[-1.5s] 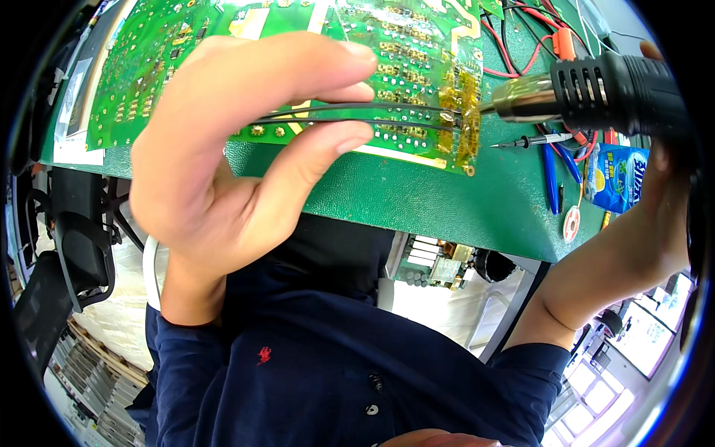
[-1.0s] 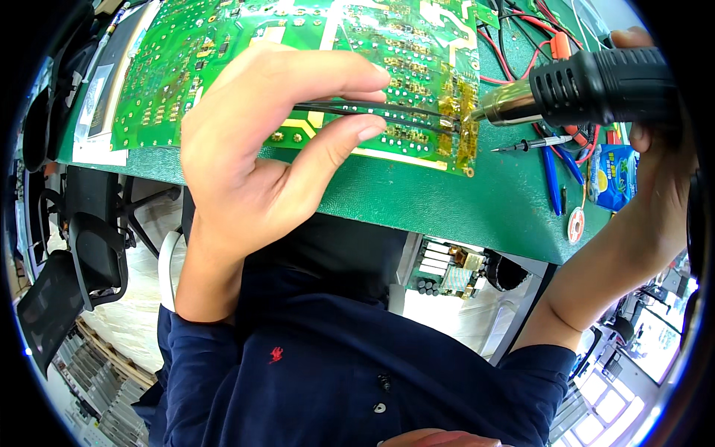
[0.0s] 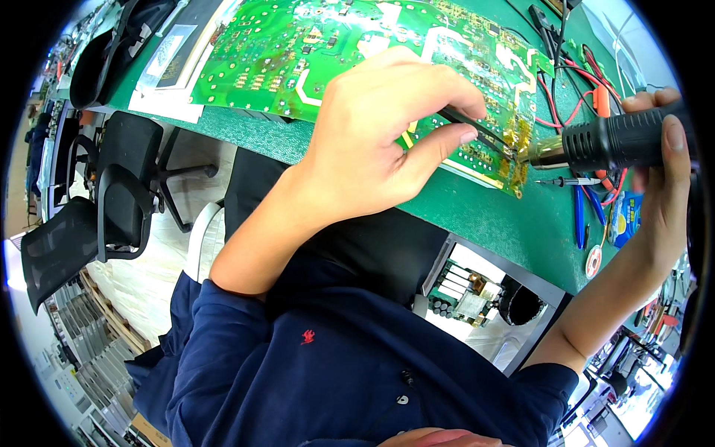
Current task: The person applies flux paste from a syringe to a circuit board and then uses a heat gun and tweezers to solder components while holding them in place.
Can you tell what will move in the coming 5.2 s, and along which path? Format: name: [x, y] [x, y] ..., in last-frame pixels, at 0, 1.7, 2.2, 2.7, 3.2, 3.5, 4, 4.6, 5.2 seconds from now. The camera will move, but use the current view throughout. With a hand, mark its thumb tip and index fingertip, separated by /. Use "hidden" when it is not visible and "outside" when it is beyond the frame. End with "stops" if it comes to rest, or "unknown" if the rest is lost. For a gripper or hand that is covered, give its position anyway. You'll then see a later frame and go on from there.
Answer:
black tweezers: [461, 121] [472, 124] [471, 126] [459, 127] [458, 124] [452, 124] [446, 124] [454, 124] [454, 124]
black heat gun: [606, 143] [602, 135] [598, 135] [602, 145] [605, 157] stops
left hand: [455, 124]/[470, 113] [455, 112]/[474, 112] [452, 114]/[471, 114] [438, 125]/[457, 114] [437, 122]/[455, 107] [433, 121]/[447, 107] stops
right hand: [666, 114]/[645, 88] [660, 105]/[638, 81] [685, 157]/[662, 134] unknown

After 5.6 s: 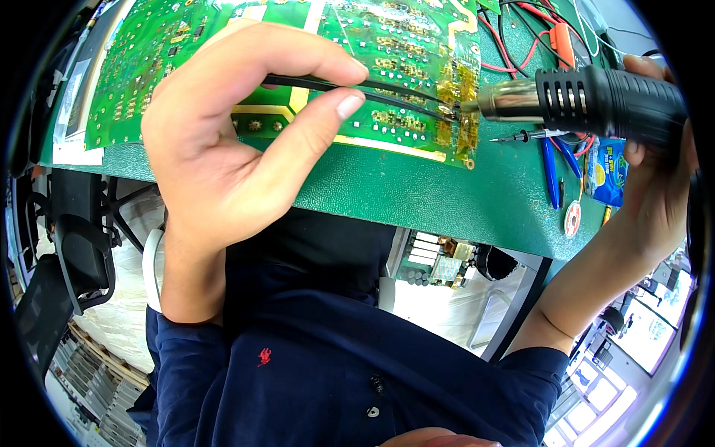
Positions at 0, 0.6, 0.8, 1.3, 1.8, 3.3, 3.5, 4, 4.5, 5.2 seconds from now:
black tweezers: [353, 88] [364, 82] [369, 83] [388, 99] [407, 110] [374, 91] [375, 93] [360, 95] [363, 106] [360, 107]
left hand: [324, 94]/[336, 69] [341, 87]/[350, 65] [339, 83]/[356, 66] [333, 89]/[358, 77] [345, 96]/[376, 90] [330, 84]/[349, 70] [334, 86]/[351, 73] [317, 100]/[332, 75] [316, 107]/[336, 85] [317, 108]/[333, 87]

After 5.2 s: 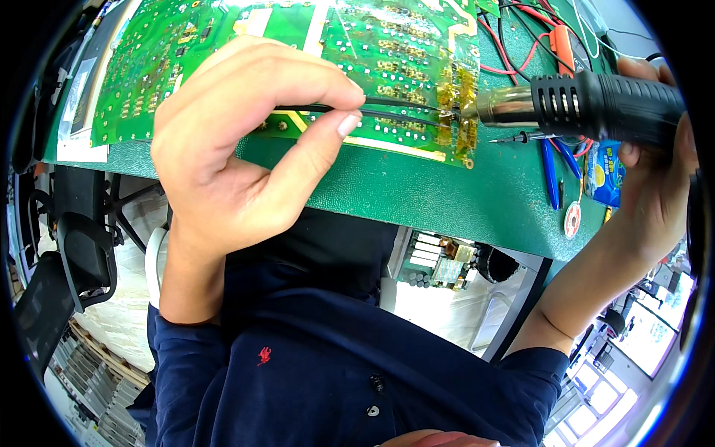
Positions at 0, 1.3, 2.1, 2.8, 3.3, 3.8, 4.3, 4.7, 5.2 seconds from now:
black tweezers: [364, 107] [362, 95] [365, 91] [380, 92] [383, 90] [386, 89] [392, 90] [399, 100] [390, 93]
black heat gun: [574, 104] [573, 103] [577, 101] [582, 103] [573, 106] [597, 111] [598, 100] stops
left hand: [323, 108]/[339, 89] [320, 98]/[338, 74] [324, 93]/[347, 70] [332, 89]/[358, 73] unknown

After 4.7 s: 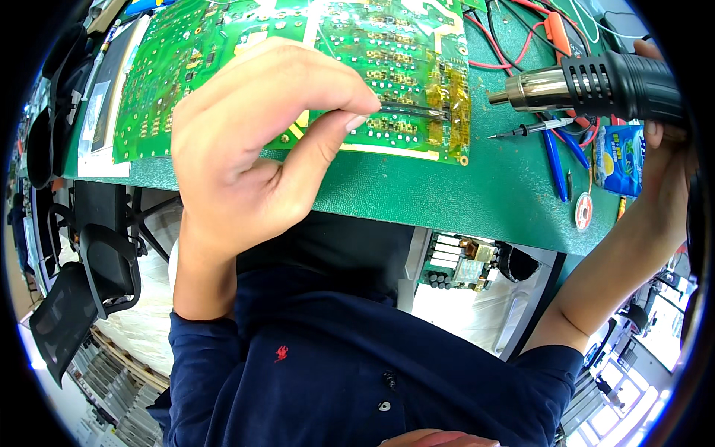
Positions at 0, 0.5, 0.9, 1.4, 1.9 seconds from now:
black tweezers: [384, 107] [375, 102] [389, 106] [335, 106] [339, 110]
black heat gun: [594, 85] [594, 87] [593, 87] [576, 94] [584, 100]
left hand: [335, 106]/[353, 96] [332, 99]/[351, 86] [335, 105]/[359, 93] [303, 114]/[311, 92] [309, 118]/[318, 96]

